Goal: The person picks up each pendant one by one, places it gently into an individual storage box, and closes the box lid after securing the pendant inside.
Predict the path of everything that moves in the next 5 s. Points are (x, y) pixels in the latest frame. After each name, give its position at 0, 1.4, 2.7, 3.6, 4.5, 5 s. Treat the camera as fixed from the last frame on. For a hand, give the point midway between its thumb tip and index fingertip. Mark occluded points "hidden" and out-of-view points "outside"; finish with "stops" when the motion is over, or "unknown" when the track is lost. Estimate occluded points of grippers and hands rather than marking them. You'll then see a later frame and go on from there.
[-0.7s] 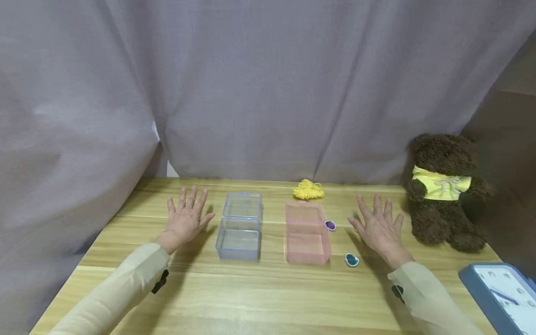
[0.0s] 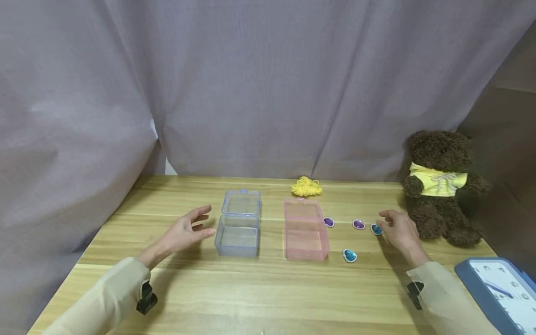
blue heart pendant: (377, 229) (258, 213) (227, 249) stops
blue heart pendant: (350, 256) (350, 256) (350, 256) (350, 256) (316, 218) (237, 224)
left hand: (223, 216) (234, 234) stops
right hand: (385, 216) (268, 212) (237, 244) (353, 236) (326, 218) (249, 221)

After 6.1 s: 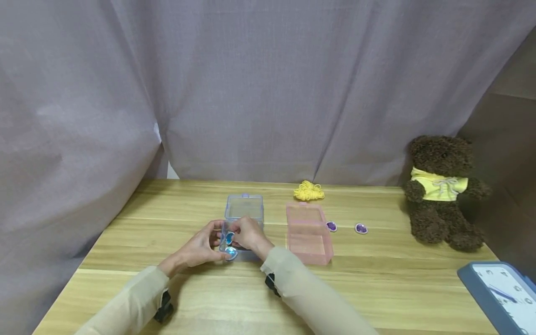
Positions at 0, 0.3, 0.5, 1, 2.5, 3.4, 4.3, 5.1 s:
purple heart pendant: (361, 229) (361, 229) (361, 229) (361, 229) (366, 225) (303, 246) (298, 253) (300, 254)
left hand: (239, 238) (239, 238) (239, 238) (246, 227) (308, 240) stops
right hand: (242, 236) (243, 235) (248, 230) (353, 208) (372, 221) (310, 243) (311, 250) (344, 225)

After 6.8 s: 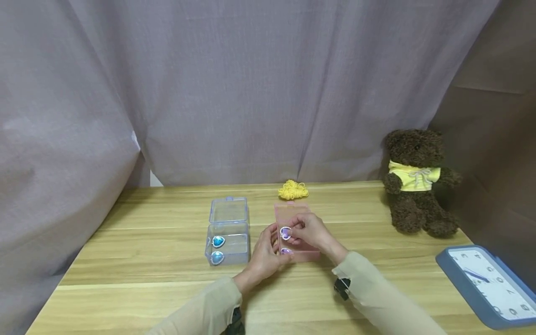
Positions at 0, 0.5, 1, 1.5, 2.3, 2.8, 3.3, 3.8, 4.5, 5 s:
left hand: (293, 239) (294, 239) (293, 240) (293, 240) (294, 239) (293, 239) (294, 232) (293, 231) (291, 226) (216, 225)
right hand: (297, 230) (295, 236) (297, 236) (307, 223) (324, 202) (325, 223) (325, 228) (325, 229) (331, 221) (272, 196)

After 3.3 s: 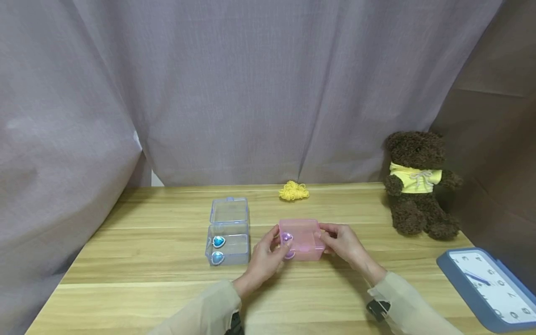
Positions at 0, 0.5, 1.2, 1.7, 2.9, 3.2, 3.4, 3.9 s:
left hand: (294, 233) (293, 232) (291, 227) (216, 225) (223, 242) (224, 242) (223, 241) (220, 234)
right hand: (326, 229) (325, 231) (332, 222) (273, 197) (259, 204) (255, 228) (254, 234) (255, 238)

